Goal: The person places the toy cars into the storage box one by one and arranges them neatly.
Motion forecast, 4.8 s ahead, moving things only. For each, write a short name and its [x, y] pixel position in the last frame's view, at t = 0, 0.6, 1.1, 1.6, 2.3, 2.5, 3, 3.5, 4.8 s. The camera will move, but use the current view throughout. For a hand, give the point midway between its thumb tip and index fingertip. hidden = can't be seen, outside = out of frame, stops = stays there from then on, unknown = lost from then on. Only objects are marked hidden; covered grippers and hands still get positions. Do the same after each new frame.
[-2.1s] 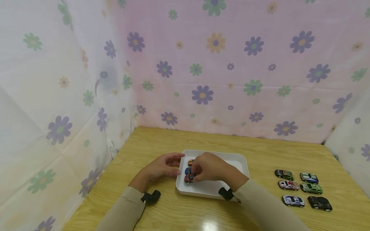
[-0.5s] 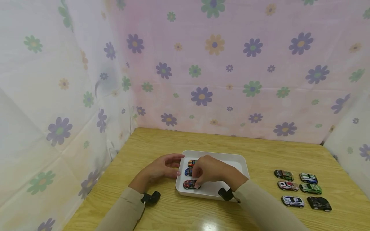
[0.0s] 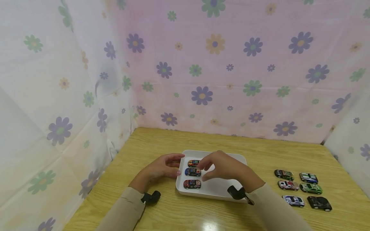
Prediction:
right hand: [196, 175] [217, 167] [247, 158] [271, 152] [281, 166] [282, 168] [282, 170] stops

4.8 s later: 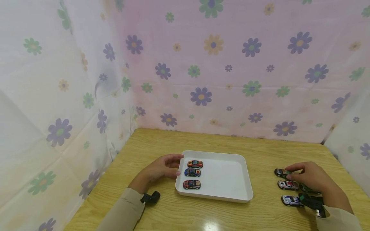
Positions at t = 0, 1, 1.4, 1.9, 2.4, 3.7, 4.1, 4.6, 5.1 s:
dark green and black toy car: [283, 173] [280, 164] [273, 159] [263, 155] [253, 150] [227, 156] [222, 159] [219, 163] [217, 165]
right hand: [281, 173] [277, 164] [270, 159] [261, 155] [252, 150] [226, 157] [220, 160] [216, 164] [215, 166]

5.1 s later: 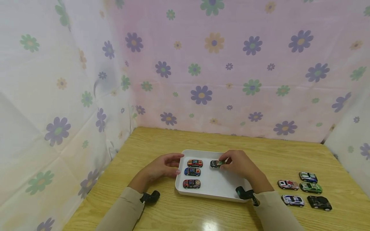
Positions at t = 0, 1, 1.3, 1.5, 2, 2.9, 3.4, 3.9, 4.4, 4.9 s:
right hand: [216, 165] [213, 166] [213, 167] [213, 167] [213, 166] [213, 166] [214, 164] [220, 161] [233, 164] [260, 167]

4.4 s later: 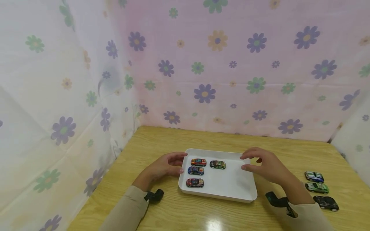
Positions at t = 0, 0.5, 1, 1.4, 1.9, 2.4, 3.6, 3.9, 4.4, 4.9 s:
white and red toy car: [293, 185] [293, 185] [293, 185] [293, 185] [293, 184] [293, 184] [283, 172] [278, 168] [266, 160] [253, 154]
right hand: [237, 163] [264, 166] [286, 174] [291, 180] [292, 183] [292, 183] [282, 170] [276, 166] [266, 160] [253, 153]

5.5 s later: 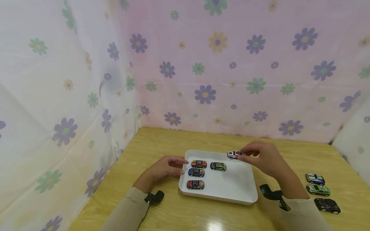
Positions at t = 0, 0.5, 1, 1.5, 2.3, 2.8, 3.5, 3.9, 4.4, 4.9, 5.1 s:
white and red toy car: [235, 155] [228, 157] [224, 159] [221, 158] [218, 171] [217, 172] stops
right hand: [235, 156] [228, 159] [223, 160] [220, 160] [217, 172] [216, 173] [216, 175] [217, 176] [218, 173] [224, 170] [229, 170]

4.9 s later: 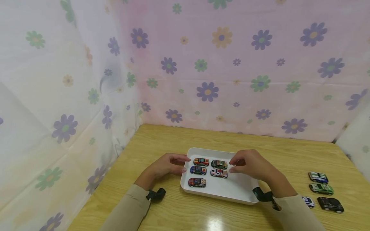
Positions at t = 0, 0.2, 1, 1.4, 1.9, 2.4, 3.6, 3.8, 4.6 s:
white and blue toy car: [307, 202] [307, 202] [307, 202] [307, 202] [307, 202] [302, 202] [304, 202] [303, 201] [297, 187]
right hand: [226, 169] [231, 169] [263, 170] [276, 176] [293, 188] [299, 195] [299, 199] [299, 198] [290, 185]

